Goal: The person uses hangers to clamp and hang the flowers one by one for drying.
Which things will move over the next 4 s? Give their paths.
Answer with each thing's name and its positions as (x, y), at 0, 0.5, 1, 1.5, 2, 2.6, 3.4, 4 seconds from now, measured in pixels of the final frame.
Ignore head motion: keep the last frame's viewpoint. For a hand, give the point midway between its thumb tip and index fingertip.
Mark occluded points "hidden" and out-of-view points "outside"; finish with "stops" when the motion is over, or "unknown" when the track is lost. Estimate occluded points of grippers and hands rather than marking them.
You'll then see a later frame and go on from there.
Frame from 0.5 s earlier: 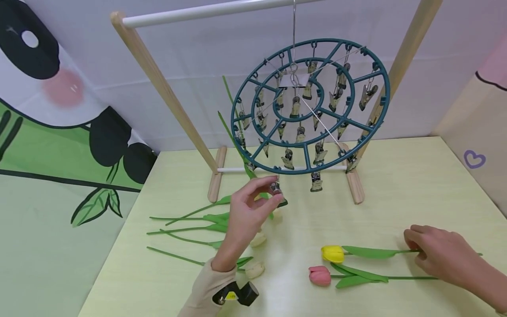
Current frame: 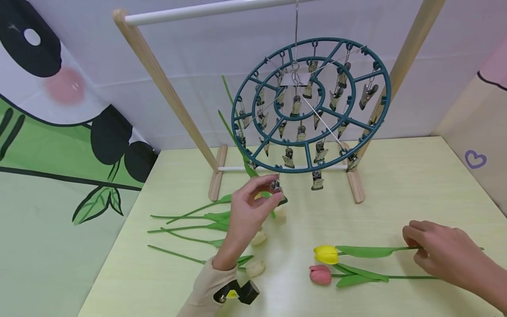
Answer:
round teal clip hanger: (311, 105) (310, 105) (314, 105) (318, 106) (321, 105) (316, 105) stops
yellow tulip: (384, 252) (383, 249) (385, 248) (389, 243) (390, 239) (384, 238) (376, 234) (357, 234)
left hand: (272, 186) (271, 186) (271, 186) (273, 186) (274, 185) (276, 188) (314, 206) (344, 215)
right hand: (413, 250) (415, 247) (413, 242) (413, 231) (412, 223) (401, 217) (383, 214) (350, 218)

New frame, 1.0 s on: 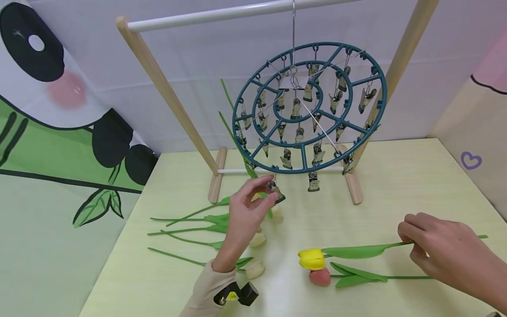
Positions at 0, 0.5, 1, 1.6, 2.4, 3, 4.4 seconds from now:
yellow tulip: (377, 250) (377, 244) (374, 239) (366, 236) (356, 231) (342, 232) (313, 216)
left hand: (268, 186) (269, 185) (270, 185) (273, 188) (308, 206) (336, 215) (303, 208)
right hand: (407, 247) (405, 234) (403, 226) (392, 219) (372, 215) (341, 219) (330, 210)

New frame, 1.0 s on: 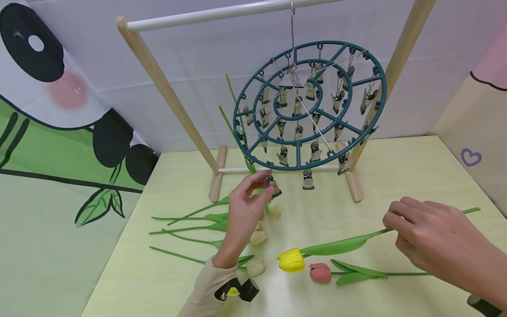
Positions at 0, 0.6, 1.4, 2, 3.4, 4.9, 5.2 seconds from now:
round teal clip hanger: (310, 106) (305, 105) (305, 105) (305, 105) (305, 105) (300, 102) (301, 102)
yellow tulip: (361, 240) (351, 236) (340, 230) (328, 231) (302, 213) (298, 208) (297, 206)
left hand: (265, 180) (267, 183) (298, 203) (324, 214) (293, 205) (286, 196) (285, 194)
right hand: (391, 230) (378, 221) (356, 215) (328, 217) (324, 210) (314, 180) (313, 178)

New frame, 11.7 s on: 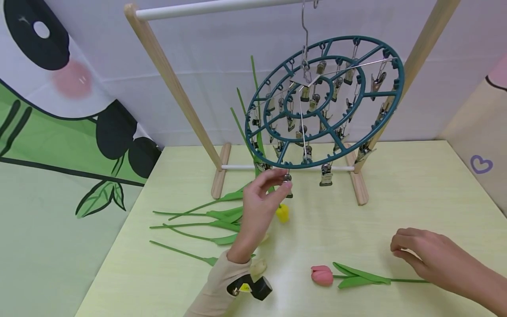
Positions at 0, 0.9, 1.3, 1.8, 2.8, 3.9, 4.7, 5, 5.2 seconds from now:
pink tulip: (375, 278) (375, 278) (375, 278) (375, 278) (376, 268) (373, 252) (356, 239) (351, 239) (346, 235)
right hand: (387, 254) (394, 266) (399, 271) (409, 274) (416, 273) (420, 253) (402, 237) (395, 234) (391, 229)

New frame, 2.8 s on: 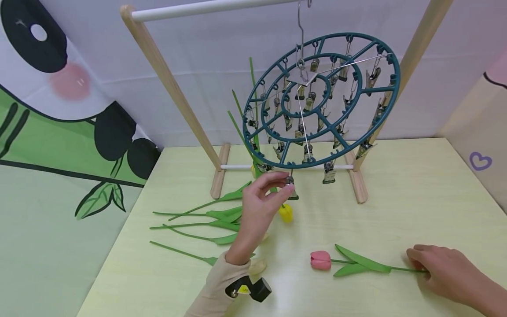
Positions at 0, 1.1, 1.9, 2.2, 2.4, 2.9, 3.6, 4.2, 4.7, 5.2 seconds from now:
pink tulip: (375, 266) (370, 249) (353, 236) (348, 237) (343, 233) (333, 228) (329, 225) (324, 228) (321, 227) (320, 231)
right hand: (416, 270) (420, 250) (401, 234) (393, 231) (389, 226) (378, 219) (362, 208) (346, 208) (337, 211) (324, 211)

